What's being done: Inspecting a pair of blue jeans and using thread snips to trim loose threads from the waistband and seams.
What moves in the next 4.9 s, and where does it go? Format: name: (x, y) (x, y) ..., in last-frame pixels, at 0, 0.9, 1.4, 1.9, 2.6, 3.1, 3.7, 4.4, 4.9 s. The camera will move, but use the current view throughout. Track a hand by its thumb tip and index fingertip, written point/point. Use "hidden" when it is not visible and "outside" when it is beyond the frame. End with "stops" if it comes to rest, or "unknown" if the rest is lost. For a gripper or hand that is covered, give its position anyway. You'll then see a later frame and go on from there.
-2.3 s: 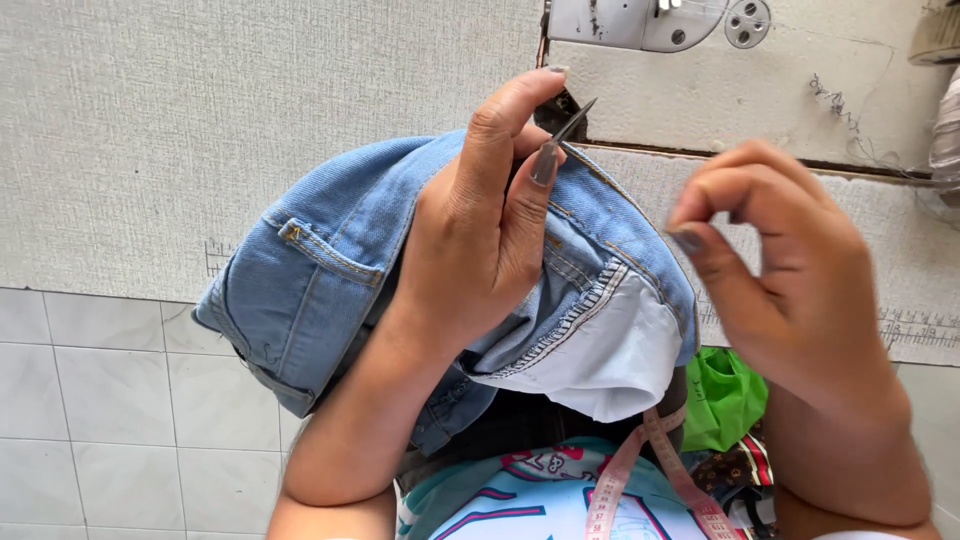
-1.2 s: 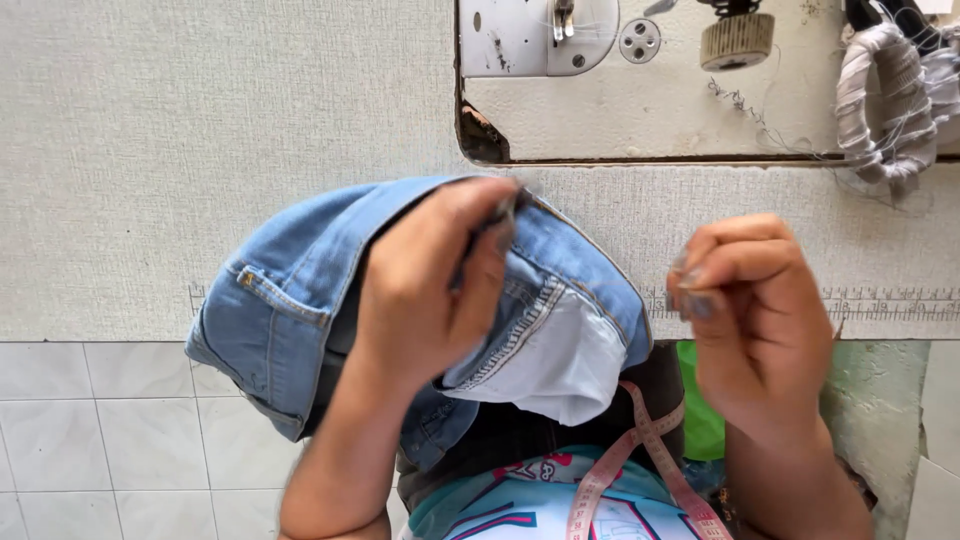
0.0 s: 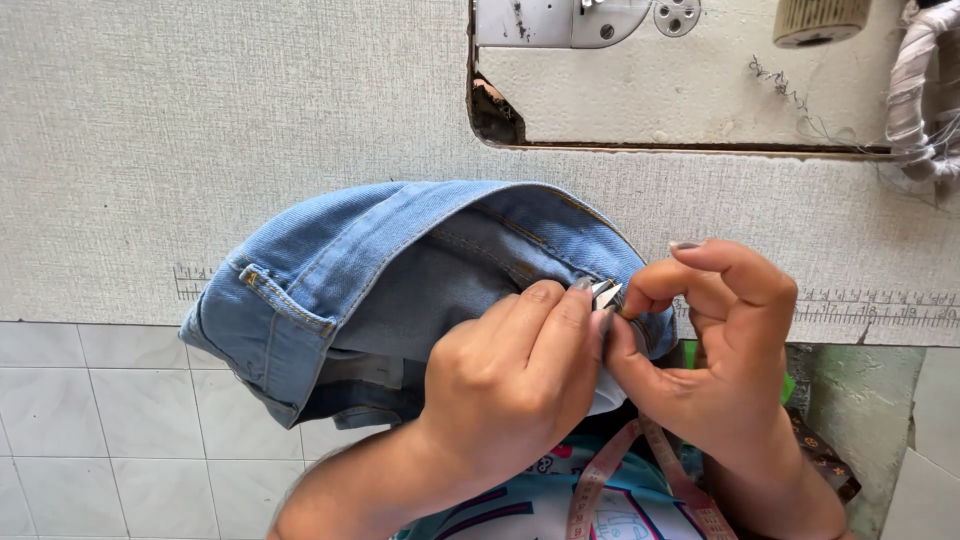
blue jeans: (405, 293) (405, 284) (406, 290) (416, 288) (466, 275) (434, 274) (441, 271) (497, 335) (497, 335)
metal thread snips: (597, 295) (563, 255) (555, 251) (523, 235) (637, 363) (636, 360) (638, 366) (483, 276) (534, 235)
loose yellow thread: hidden (700, 299) (789, 352) (774, 376) (702, 363) (779, 378) (842, 377) (661, 299) (700, 300)
left hand: (599, 314)/(586, 298) (565, 275)/(555, 243) (550, 273)/(540, 237) (530, 251)/(518, 224) (665, 387)/(665, 356) (614, 363)/(578, 350) (625, 353)/(583, 352) (517, 287)/(494, 182) (571, 244)/(534, 151)
right hand: (615, 320)/(690, 269) (768, 284)/(851, 265) (945, 377)/(916, 364) (957, 448)/(946, 431) (736, 372)/(717, 364) (835, 396)/(823, 390) (896, 383)/(881, 381) (616, 295)/(653, 258) (716, 295)/(713, 258)

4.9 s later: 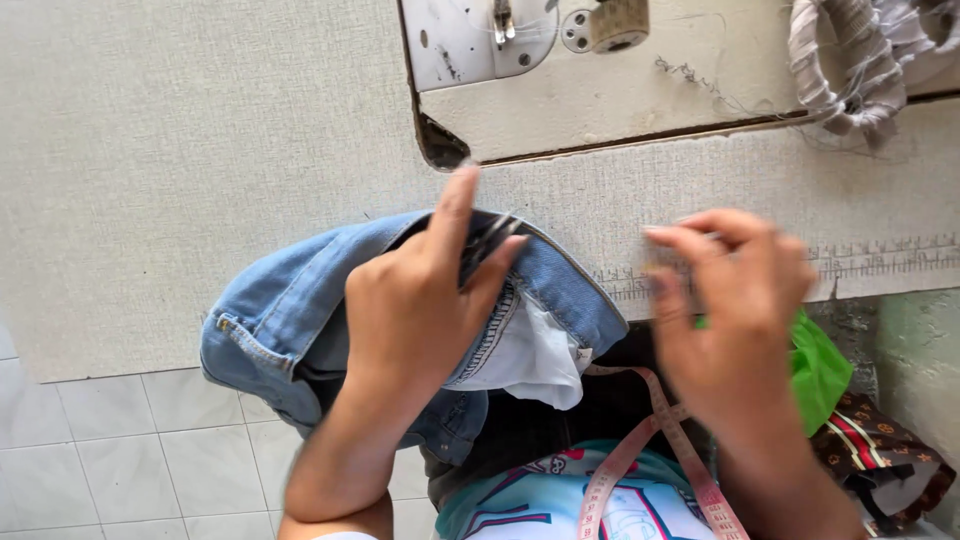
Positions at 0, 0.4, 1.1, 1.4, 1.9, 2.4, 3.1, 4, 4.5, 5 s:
blue jeans: (390, 322) (419, 308) (384, 290) (380, 293) (369, 290) stops
metal thread snips: (483, 240) (398, 191) (543, 323) (538, 326) (543, 325) (542, 325) (528, 334) (535, 329) (541, 328) (490, 281)
loose yellow thread: (648, 276) (552, 300) (554, 280) (549, 282) (556, 283) (555, 284) (561, 285) (563, 289) (562, 294) (786, 152)
left hand: (519, 243)/(469, 168) (440, 178)/(410, 176) (540, 346)/(529, 314) (537, 349)/(525, 314) (536, 344)/(525, 316) (537, 347)/(522, 317) (532, 349)/(507, 327) (538, 349)/(516, 323) (543, 348)/(523, 321) (505, 289)/(498, 261)
right hand: (656, 269)/(654, 236) (584, 355)/(574, 340) (584, 334)/(572, 303) (579, 335)/(572, 308) (577, 330)/(569, 316) (578, 329)/(577, 316) (579, 328)/(571, 312) (577, 329)/(571, 307) (575, 330)/(567, 311) (655, 251)/(700, 194)

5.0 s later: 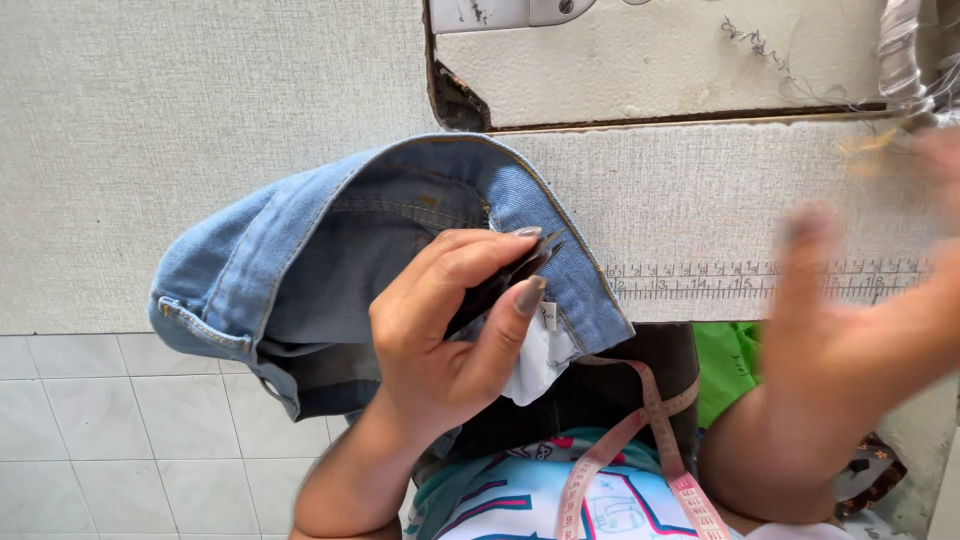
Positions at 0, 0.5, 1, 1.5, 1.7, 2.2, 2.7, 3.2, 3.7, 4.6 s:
metal thread snips: (513, 272) (592, 311) (612, 301) (612, 303) (630, 279) (586, 332) (581, 323) (576, 323) stops
loose yellow thread: (869, 148) (799, 129) stops
left hand: (530, 284)/(524, 249) (551, 263)/(567, 278) (558, 270)/(575, 271) (550, 278)/(581, 271) (573, 263)/(602, 247) (581, 355)/(573, 318) (576, 354)/(563, 311) (578, 348)/(564, 305) (573, 349)/(564, 304) (574, 349)/(553, 309)
right hand: (710, 254)/(762, 190) (613, 299)/(607, 283) (619, 297)/(604, 282) (621, 295)/(611, 283) (621, 298)/(609, 274) (621, 307)/(613, 307) (617, 304)/(615, 304) stops

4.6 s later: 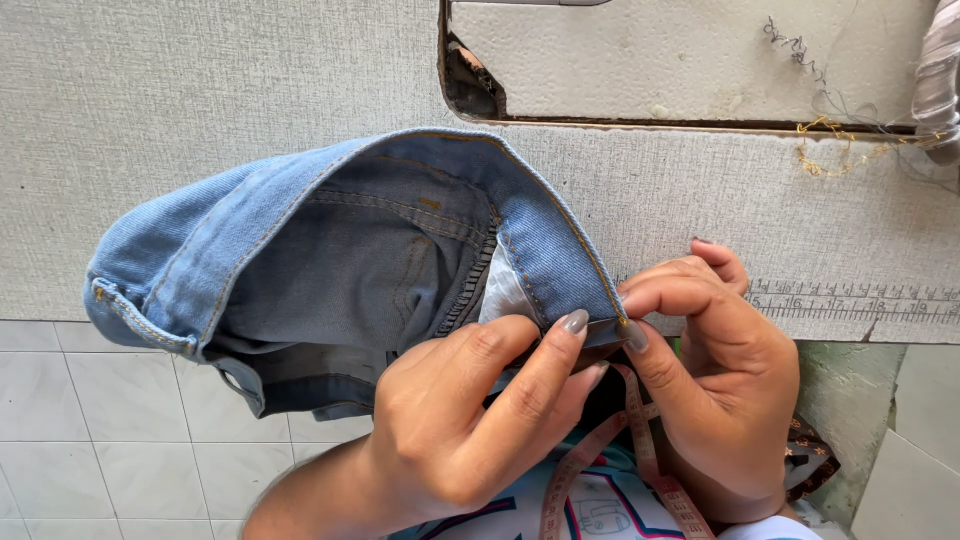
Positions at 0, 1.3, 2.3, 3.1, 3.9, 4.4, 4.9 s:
metal thread snips: (591, 342) (603, 366) (579, 352) (583, 348) (589, 351) (578, 351) (579, 350)
left hand: (589, 372)/(572, 330) (568, 333)/(608, 305) (572, 373)/(569, 314) (575, 366)/(574, 310) (583, 368)/(583, 314) (571, 367)/(570, 314) (568, 364)/(568, 316)

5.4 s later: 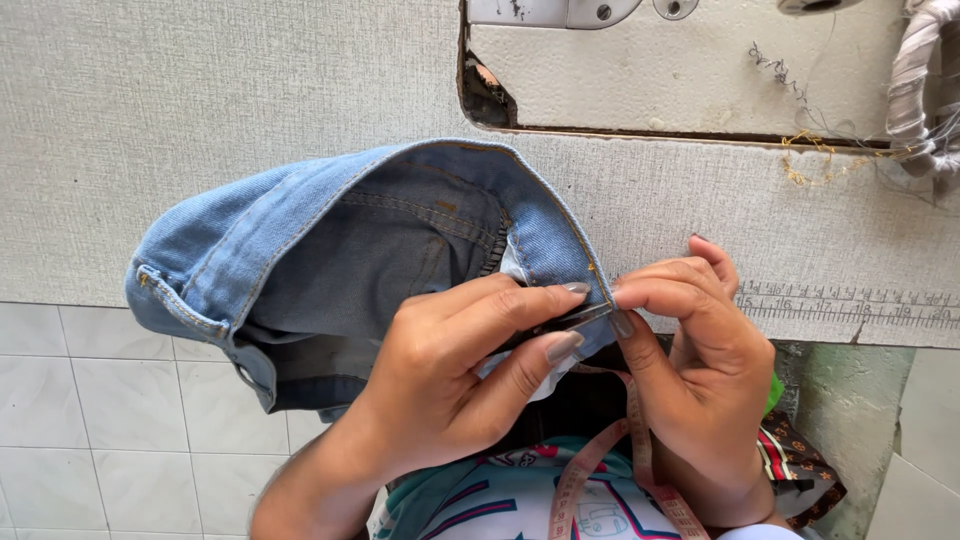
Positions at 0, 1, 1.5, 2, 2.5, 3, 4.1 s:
metal thread snips: (558, 322) (583, 322) (579, 329) (556, 343) (571, 297) (572, 333) (583, 336)
left hand: (569, 343)/(579, 302) (581, 342)/(572, 296) (578, 362)/(563, 309) (600, 379)/(557, 309) (539, 291)/(578, 277) (535, 315)/(568, 317) (587, 364)/(574, 313)

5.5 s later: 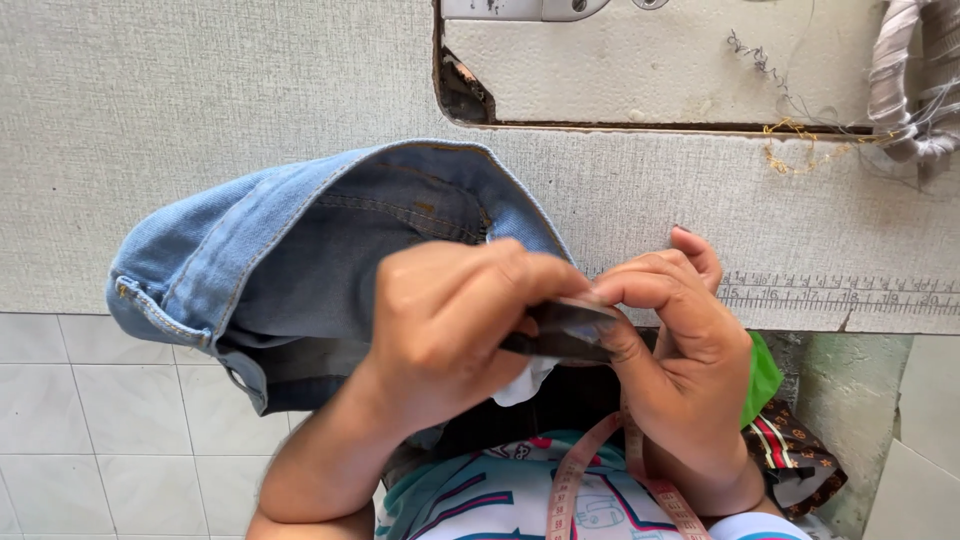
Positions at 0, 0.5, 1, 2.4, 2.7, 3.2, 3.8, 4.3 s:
blue jeans: (353, 270) (351, 269) (349, 272) (354, 272) (357, 275) (352, 275) (346, 275) (373, 284)
metal thread snips: (555, 330) (551, 345) (523, 295) (570, 319) (582, 311) (543, 337) (531, 287) (338, 234)
left hand: (534, 295)/(572, 285) (509, 322)/(573, 297) (550, 344)/(538, 255) (572, 341)/(562, 304) (582, 328)/(572, 299) (593, 352)/(577, 277) (504, 254)/(533, 255) (393, 225)/(375, 177)
right hand: (599, 305)/(598, 308) (601, 302)/(599, 307) (603, 300)/(601, 302) (605, 298)/(603, 302) (608, 301)/(606, 307) (602, 303)/(601, 304) (602, 302)/(601, 300) (615, 304)/(598, 284)

